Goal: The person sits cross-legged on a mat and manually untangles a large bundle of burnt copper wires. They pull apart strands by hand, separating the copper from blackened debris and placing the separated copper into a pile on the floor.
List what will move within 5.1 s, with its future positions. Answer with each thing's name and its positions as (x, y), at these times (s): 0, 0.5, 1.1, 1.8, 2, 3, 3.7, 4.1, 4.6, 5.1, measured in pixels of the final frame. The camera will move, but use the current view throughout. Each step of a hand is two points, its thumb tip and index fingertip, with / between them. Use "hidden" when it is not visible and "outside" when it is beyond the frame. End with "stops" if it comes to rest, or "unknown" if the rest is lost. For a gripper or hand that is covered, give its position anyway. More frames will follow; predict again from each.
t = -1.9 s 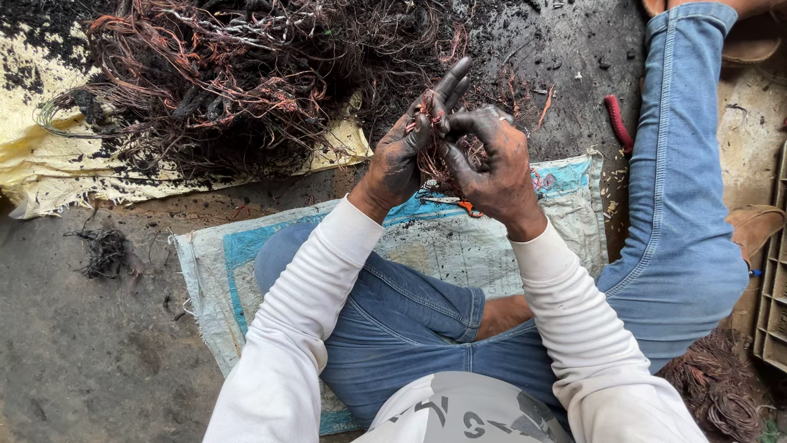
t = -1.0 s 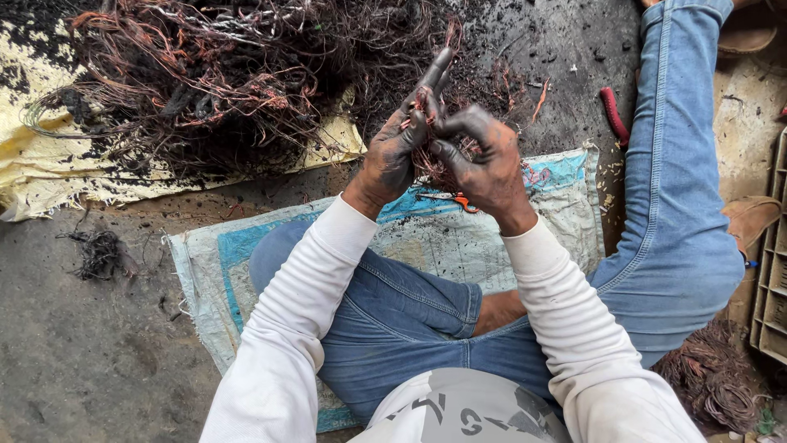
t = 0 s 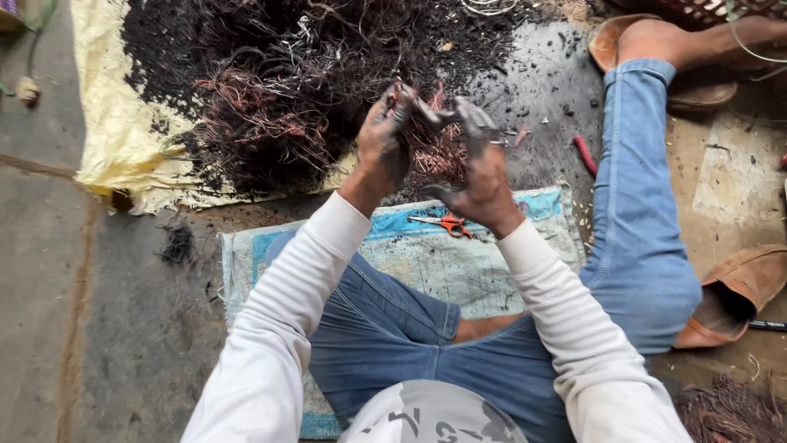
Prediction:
small bundle of copper wire: (430, 133) (449, 124) (457, 134) (448, 137) (448, 133) (438, 136) (427, 135) (421, 134) (424, 156) (420, 141)
left hand: (402, 96)/(410, 92) (397, 40)/(410, 52) (442, 80)/(440, 76) (450, 129)/(429, 85) (448, 109)/(433, 78) (446, 113)/(426, 88) (433, 112)/(387, 67) (388, 92)/(414, 65) (398, 117)/(418, 109) (414, 123)/(421, 103)
right hand: (418, 186)/(464, 105) (428, 166)/(478, 116) (477, 146)/(484, 143) (471, 146)/(474, 146) (498, 134)/(482, 129) (468, 152)/(476, 137) (476, 157)/(459, 144) (440, 164)/(455, 136) (408, 188)/(428, 158) (426, 164)/(448, 135)

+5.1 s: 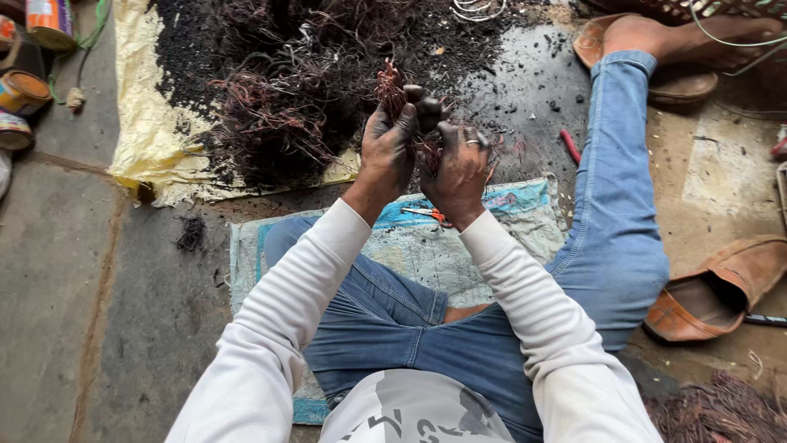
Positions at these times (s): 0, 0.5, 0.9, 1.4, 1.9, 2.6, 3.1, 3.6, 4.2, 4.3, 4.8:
left hand: (406, 107)/(414, 93) (372, 90)/(390, 79) (380, 97)/(395, 88) (378, 97)/(395, 85) (380, 95)/(394, 88) (368, 94)/(374, 84) (398, 98)/(401, 77) (406, 94)/(400, 71) (409, 89)/(407, 77) (411, 87)/(405, 73) (419, 97)/(420, 82)
right hand: (423, 152)/(439, 122) (423, 145)/(432, 123) (424, 140)/(432, 136) (412, 156)/(433, 116) (428, 136)/(437, 128) (424, 146)/(435, 128) (420, 152)/(439, 125) (440, 132)/(447, 120) (446, 133)/(441, 137) (451, 141)/(440, 140) (433, 134)/(444, 125)

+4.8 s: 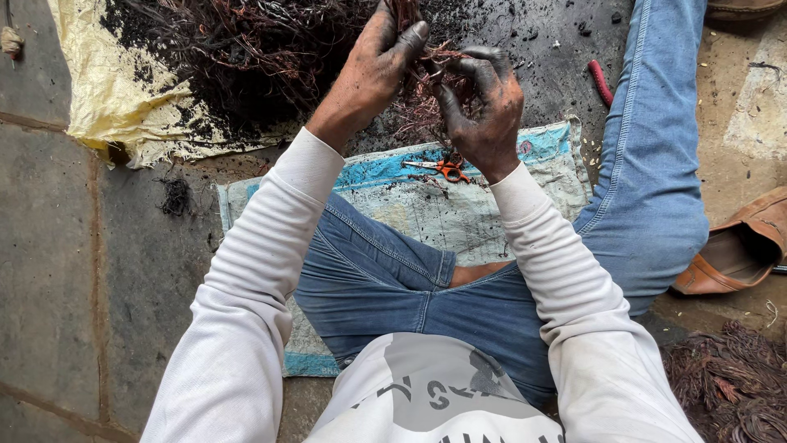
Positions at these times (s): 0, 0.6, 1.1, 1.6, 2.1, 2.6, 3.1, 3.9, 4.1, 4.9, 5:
left hand: (420, 32)/(420, 10) (421, 32)/(425, 12) (413, 28)/(420, 19) (410, 21)/(415, 4) (411, 22)/(417, 16) (423, 42)/(429, 9) (404, 36)/(409, 17) (412, 25)/(418, 29) (400, 25)/(409, 22) outside (339, 16)/(362, 13)
right hand: (440, 83)/(454, 71) (437, 83)/(448, 72) (442, 89)/(451, 76) (440, 90)/(448, 70) (443, 89)/(444, 68) (429, 97)/(443, 79) (445, 108)/(442, 83) (402, 114)/(500, 33) (432, 88)/(467, 36) (368, 183)/(369, 148) (382, 149)/(375, 117)

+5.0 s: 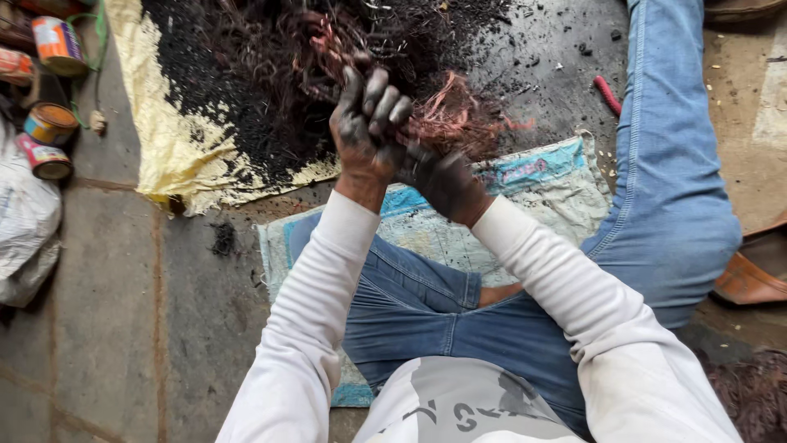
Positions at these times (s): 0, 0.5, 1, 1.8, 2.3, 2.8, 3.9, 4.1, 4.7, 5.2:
small bundle of copper wire: (430, 111) (457, 100) (456, 101) (455, 96) (455, 102) (452, 111) (417, 78) (412, 72) (393, 77) (393, 77)
left hand: (343, 75)/(361, 70) (367, 121)/(379, 111) (392, 141)/(395, 138) (445, 183)/(410, 129) (427, 163)/(427, 150) (442, 173)/(440, 155) (396, 126)/(389, 111) (390, 124)/(381, 113) (416, 118)/(400, 97) (409, 108)/(401, 101)
right hand: (393, 182)/(383, 154) (460, 110)/(435, 97) (457, 116)/(441, 99) (423, 143)/(422, 114) (462, 108)/(436, 95) (470, 102)/(429, 92) (467, 100)/(473, 85) (467, 101)/(464, 96) (431, 130)/(433, 120) (478, 96)/(470, 80)

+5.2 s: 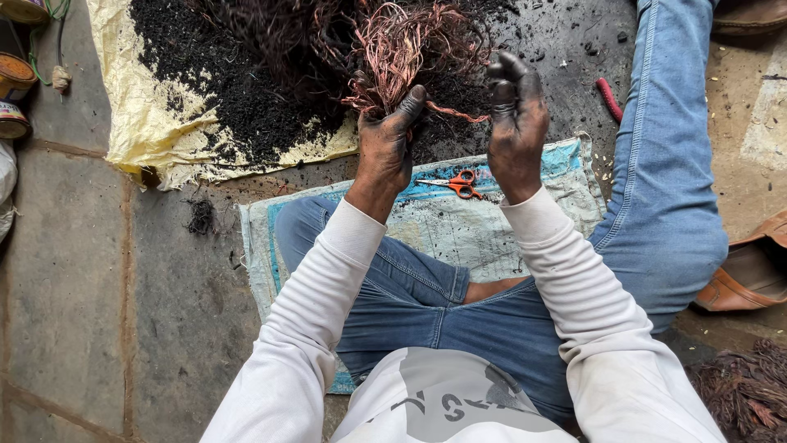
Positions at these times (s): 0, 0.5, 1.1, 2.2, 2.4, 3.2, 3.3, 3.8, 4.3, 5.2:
small bundle of copper wire: (408, 59) (409, 56) (393, 56) (452, 86) (451, 103) (454, 119) (456, 118) (459, 114) (442, 107) (420, 110)
left hand: (423, 94)/(414, 85) (420, 95)/(421, 88) (386, 76)/(399, 92) (464, 159)/(464, 128) (445, 149)/(441, 138) (438, 161)/(439, 138) (435, 158)/(434, 138) (435, 153)/(427, 133) (424, 141)/(423, 132) (395, 146)/(394, 140)
right hand: (500, 87)/(491, 69) (445, 115)/(455, 118) (454, 131)/(452, 124) (454, 139)/(465, 126) (485, 110)/(487, 104) (488, 121)/(489, 107) (489, 122)/(490, 107) (522, 97)/(513, 102) (526, 95)/(510, 95) (602, 62)/(607, 55)

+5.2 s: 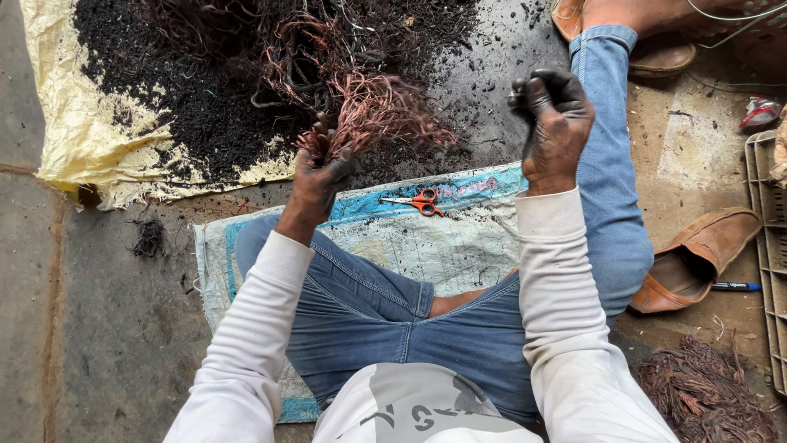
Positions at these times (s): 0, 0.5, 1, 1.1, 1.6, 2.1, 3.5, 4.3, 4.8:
small bundle of copper wire: (373, 118) (373, 119) (380, 132) (371, 132) (371, 132) (376, 137) (370, 117) (399, 130) (419, 152)
left hand: (349, 153)/(347, 147) (353, 156)/(349, 156) (359, 176)/(359, 165) (355, 179)/(356, 161) (345, 178)/(340, 164) (355, 177)/(350, 166) (393, 138)/(377, 125) (390, 183)/(391, 148) (393, 203)/(395, 168)
right hand: (536, 79)/(539, 73) (454, 115)/(443, 121) (489, 87)/(483, 87) (502, 84)/(498, 83) (549, 105)/(546, 95) (483, 96)/(477, 91) (418, 179)/(415, 182) (444, 146)/(444, 125) (427, 195)/(443, 117)

